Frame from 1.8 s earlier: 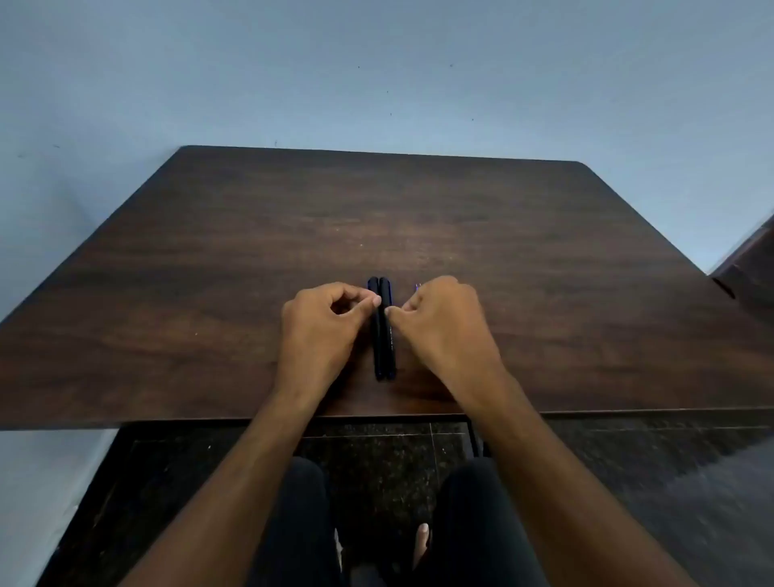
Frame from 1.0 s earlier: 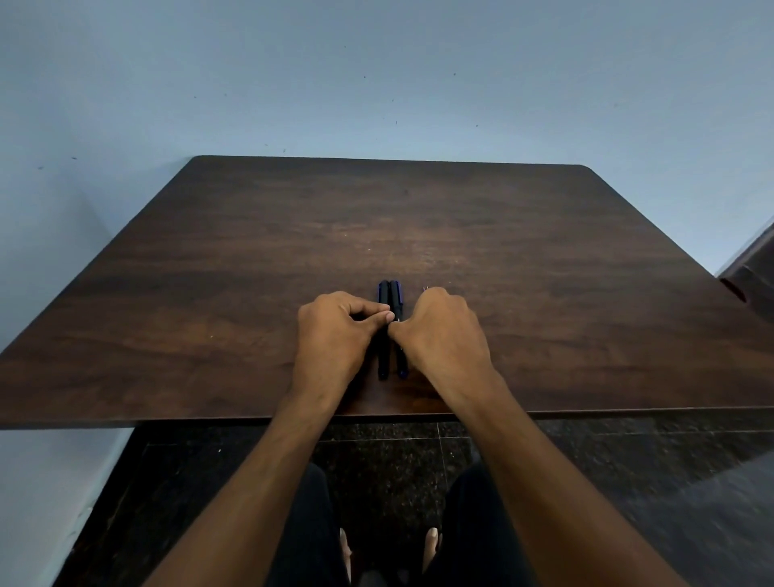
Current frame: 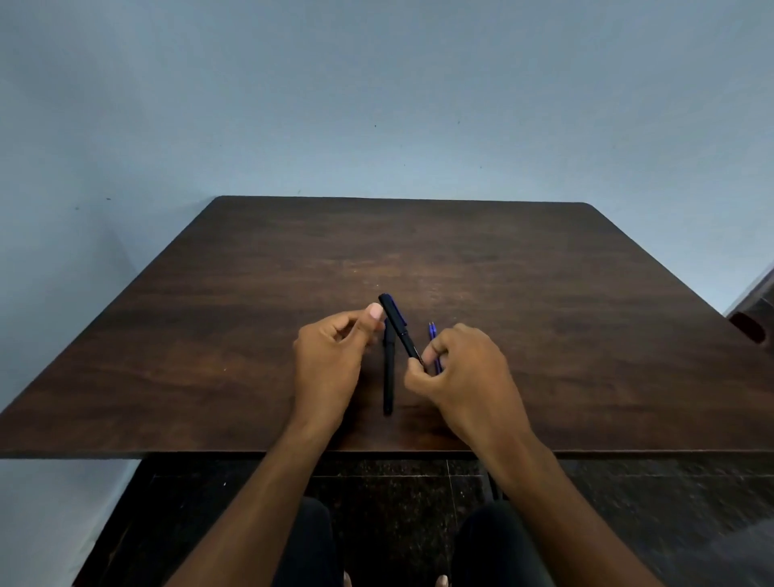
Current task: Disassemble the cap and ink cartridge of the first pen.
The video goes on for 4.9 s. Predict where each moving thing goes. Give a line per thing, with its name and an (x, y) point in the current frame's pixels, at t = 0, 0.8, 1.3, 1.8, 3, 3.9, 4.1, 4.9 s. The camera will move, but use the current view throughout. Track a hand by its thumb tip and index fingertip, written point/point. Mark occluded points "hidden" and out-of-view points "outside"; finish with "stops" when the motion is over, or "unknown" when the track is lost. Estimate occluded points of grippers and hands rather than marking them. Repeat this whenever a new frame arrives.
black pen barrel: (412, 352) (440, 332) (443, 334) (430, 338) (440, 360) (422, 374) (422, 373) (432, 350)
black pen cap with blue clip: (392, 311) (384, 301) (383, 299) (371, 298) (351, 323) hidden hidden hidden
black pen grip with blue tip: hidden hidden hidden hidden (403, 326) (385, 325) (383, 324) (383, 318)
left hand: (379, 308)/(384, 319) (393, 300)/(399, 307) (391, 294)/(399, 304) (373, 290)/(382, 303) (377, 322)/(352, 320) (380, 322)/(399, 315) (379, 319)/(395, 315) (385, 324)/(397, 303)
right hand: (410, 361)/(428, 381) (412, 321)/(403, 342) (411, 320)/(407, 347) (400, 318)/(405, 350) (421, 338)/(417, 372) (405, 343)/(390, 363) (403, 341)/(390, 362) (402, 332)/(402, 365)

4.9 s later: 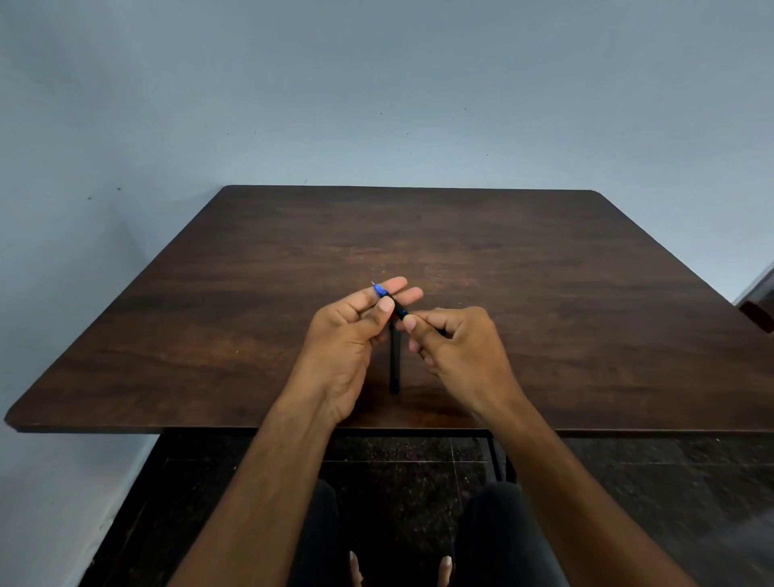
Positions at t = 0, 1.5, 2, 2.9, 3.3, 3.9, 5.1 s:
black pen grip with blue tip: (389, 300) (386, 294) (388, 293) (352, 276) (341, 299) (354, 347) (349, 357)
left hand: (391, 306)/(403, 286) (382, 299)/(390, 282) (385, 291)/(397, 283) (358, 264)/(353, 278) (350, 287)/(342, 295) (370, 349)/(350, 349) (385, 299)/(385, 299)
right hand: (408, 314)/(408, 346) (408, 310)/(402, 338) (409, 310)/(408, 342) (410, 315)/(405, 327) (417, 319)/(416, 328) (415, 319)/(413, 321) (405, 314)/(401, 313)

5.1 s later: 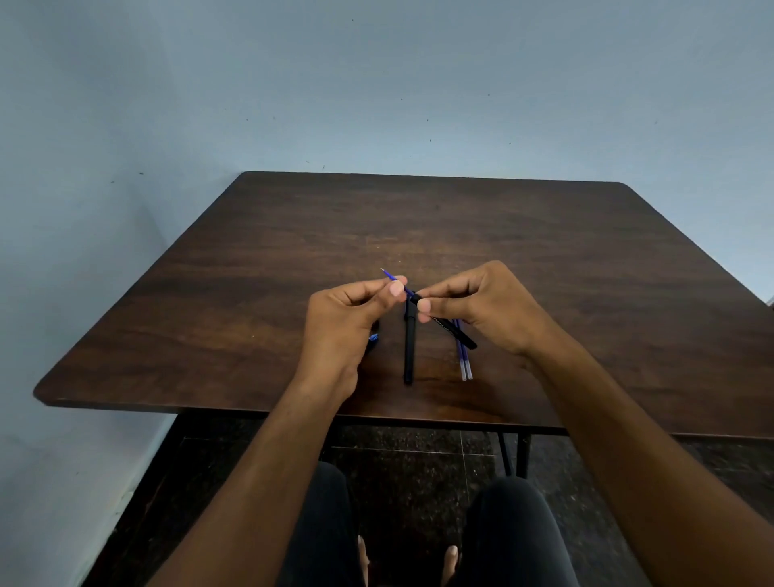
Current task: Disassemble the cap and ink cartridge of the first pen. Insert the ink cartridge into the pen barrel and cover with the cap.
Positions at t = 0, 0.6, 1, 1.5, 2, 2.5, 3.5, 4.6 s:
black pen barrel: (447, 323) (448, 325) (446, 328) (445, 327) (434, 326) (429, 327) (430, 321) (414, 315)
blue ink cartridge: (408, 290) (396, 286) (367, 274) (341, 263) (306, 331) (299, 338) stops
left hand: (402, 289)/(401, 289) (371, 261)/(373, 262) (343, 255)/(346, 255) (314, 240)/(324, 242) (322, 295)/(311, 302) (320, 305)/(300, 310) (433, 305)/(424, 291) (427, 313)/(419, 295)
right hand: (421, 304)/(417, 303) (423, 308)/(420, 310) (421, 310)/(419, 314) (422, 308)/(420, 311) (409, 308)/(407, 314) (406, 310)/(404, 314) (438, 294)/(437, 296) (458, 319)/(476, 330)

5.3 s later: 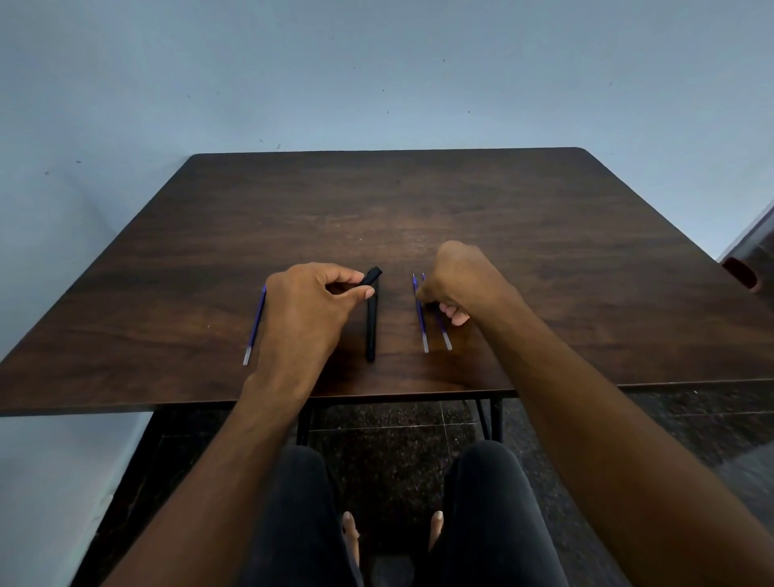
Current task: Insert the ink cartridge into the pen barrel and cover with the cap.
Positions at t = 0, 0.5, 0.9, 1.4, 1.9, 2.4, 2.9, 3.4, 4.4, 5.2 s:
black pen barrel: (358, 287) (358, 289) (357, 290) (353, 293) (353, 286) (343, 279) (325, 281) (285, 283) (304, 288) (304, 289)
black pen grip with blue tip: (325, 327) (325, 327) (325, 327) (325, 327) (325, 327) (325, 327) (325, 327) (320, 329) (386, 246) (381, 251)
blue ink cartridge: (438, 315) (431, 254) (421, 233) (414, 233) (383, 257) (372, 256) (347, 253) (314, 250) (338, 262) (340, 269)
left hand: (372, 285)/(360, 267) (374, 291)/(360, 276) (376, 292)/(364, 274) (367, 292)/(359, 282) (368, 284)/(360, 272) (359, 276)/(355, 268) (338, 277)/(331, 264) (301, 281)/(291, 268) (322, 290)/(317, 276) (321, 289)/(318, 274)
right hand: (419, 295)/(440, 296) (431, 233)/(440, 244) (430, 219)/(434, 227) (421, 225)/(424, 234) (393, 251)/(396, 258) (381, 240)/(383, 248) (360, 237)/(363, 250) (325, 328)/(312, 314) (378, 252)/(376, 248) (371, 262)/(367, 254)

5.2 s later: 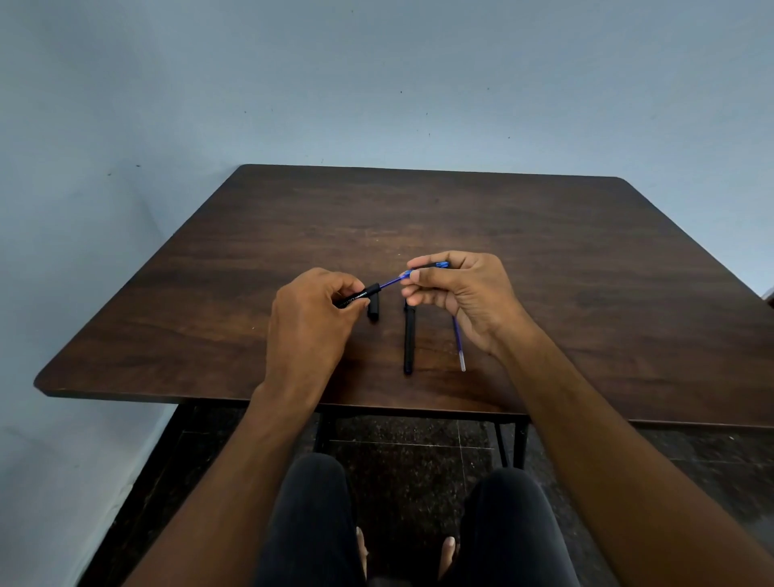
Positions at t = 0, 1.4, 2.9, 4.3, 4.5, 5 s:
black pen grip with blue tip: (426, 269) (402, 283) (399, 277) (397, 276) stops
right hand: (415, 279)/(411, 271) (397, 285)/(398, 267) (400, 280)/(397, 278) (400, 279)/(396, 270) (401, 277)/(396, 270) (395, 271)/(393, 273)

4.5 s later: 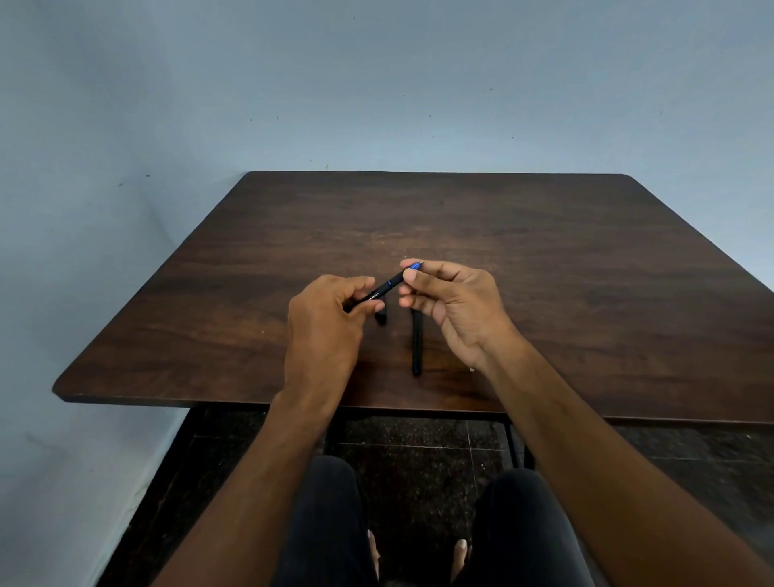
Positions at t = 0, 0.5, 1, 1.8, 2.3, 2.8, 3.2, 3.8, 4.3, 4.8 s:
black pen barrel: (362, 301) (361, 301) (340, 297) (335, 302) (346, 306) (350, 302) (359, 302) (364, 297) (386, 295) (483, 317)
black pen cap with blue clip: (381, 312) (381, 312) (381, 312) (372, 296) (416, 265) (430, 254) (413, 265) (403, 266) (406, 253) (475, 257)
black pen grip with blue tip: (404, 275) (402, 272) (369, 265) (365, 273) (383, 278) (388, 276) hidden hidden hidden hidden
left hand: (380, 303)/(373, 281) (379, 301)/(375, 287) (359, 296)/(348, 279) (351, 302)/(341, 283) (364, 306)/(359, 288) (366, 304)/(362, 286) (373, 303)/(371, 286) (364, 298)/(364, 277) (398, 291)/(396, 287) (433, 293)/(435, 290)
right hand: (408, 278)/(402, 270) (402, 272)/(400, 274) (394, 285)/(395, 281) (369, 304)/(382, 296) (410, 258)/(414, 267) (427, 252)/(425, 257) (404, 264)/(405, 269) (395, 267)/(395, 273) (386, 276)/(393, 284) (468, 276)/(472, 283)

